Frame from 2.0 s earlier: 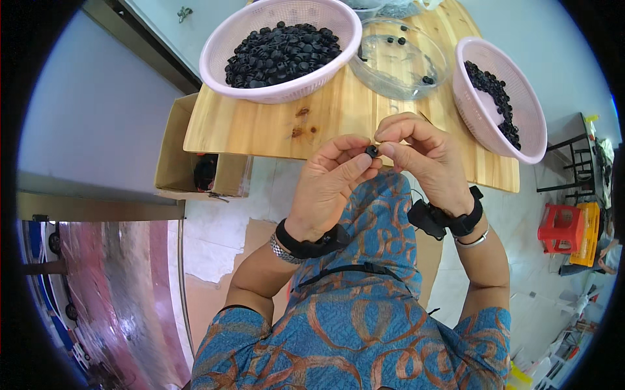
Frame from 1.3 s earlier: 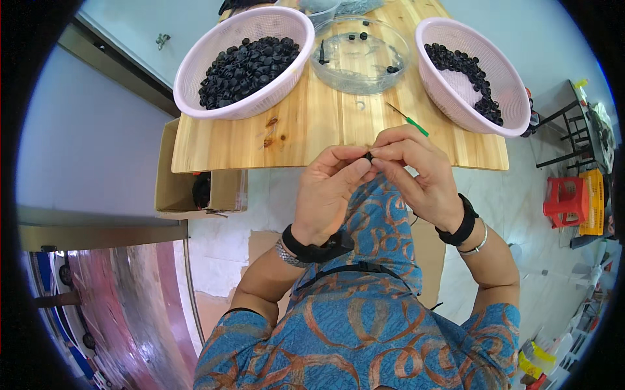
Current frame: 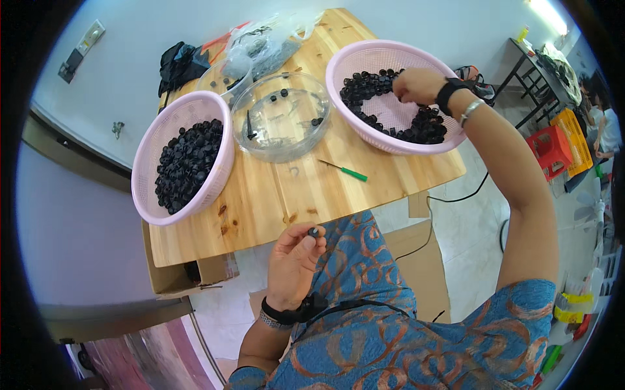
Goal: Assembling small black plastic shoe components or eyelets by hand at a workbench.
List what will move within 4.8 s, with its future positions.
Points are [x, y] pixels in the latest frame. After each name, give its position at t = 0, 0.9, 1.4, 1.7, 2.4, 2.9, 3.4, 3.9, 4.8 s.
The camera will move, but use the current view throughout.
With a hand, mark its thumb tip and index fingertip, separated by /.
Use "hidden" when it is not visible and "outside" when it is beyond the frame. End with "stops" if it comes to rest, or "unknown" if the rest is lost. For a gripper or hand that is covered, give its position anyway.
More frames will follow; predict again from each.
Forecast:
black plastic piece with metal pin: [313, 232] [307, 243] [332, 252] [336, 254] [345, 266] [380, 268] [403, 284] [418, 297] [423, 279]
black plastic round cap: hidden [315, 252] [338, 261] [342, 262] [349, 272] [338, 282] [343, 288] [349, 291] [346, 272]
left hand: [307, 239]/[309, 225] [299, 253]/[302, 237] [320, 259]/[326, 240] [323, 259]/[333, 242] [333, 268]/[343, 253] [326, 283]/[335, 271] [332, 296]/[340, 281] [341, 300]/[345, 284] [339, 282]/[343, 261]
right hand: [407, 97]/[402, 94] [327, 260]/[318, 246] [345, 253]/[337, 244] [349, 256]/[338, 247] [354, 269]/[343, 260] [381, 276]/[379, 260] [409, 289]/[404, 276] [421, 302]/[417, 289] [426, 282]/[421, 270]

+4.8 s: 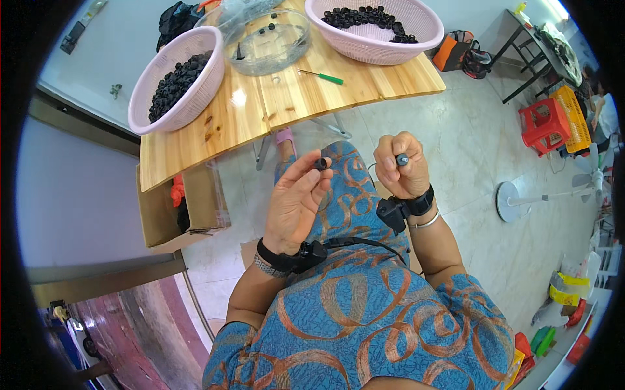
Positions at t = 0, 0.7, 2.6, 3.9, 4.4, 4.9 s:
black plastic piece with metal pin: [401, 160] [348, 156] [319, 164] [320, 170] [320, 168] [326, 167]
black plastic round cap: [321, 164] [310, 157] [308, 164] [310, 170] [307, 169] [313, 169]
left hand: [313, 174]/[318, 153] [300, 166]/[305, 147] [302, 175]/[299, 155] [305, 180]/[301, 162] [298, 177]/[300, 160] [301, 176]/[305, 158]
right hand: [406, 165]/[398, 149] [355, 166]/[351, 149] [327, 171]/[329, 158] [329, 176]/[330, 164] [327, 176]/[330, 161] [334, 175]/[335, 163]

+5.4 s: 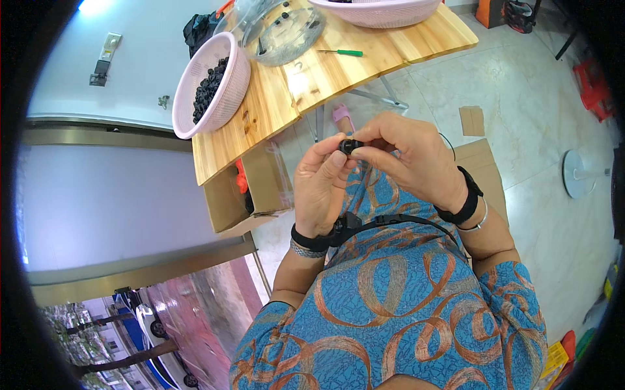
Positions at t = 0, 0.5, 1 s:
right hand: [363, 150]/[367, 142] [373, 155]/[376, 143] [374, 158]/[380, 144]

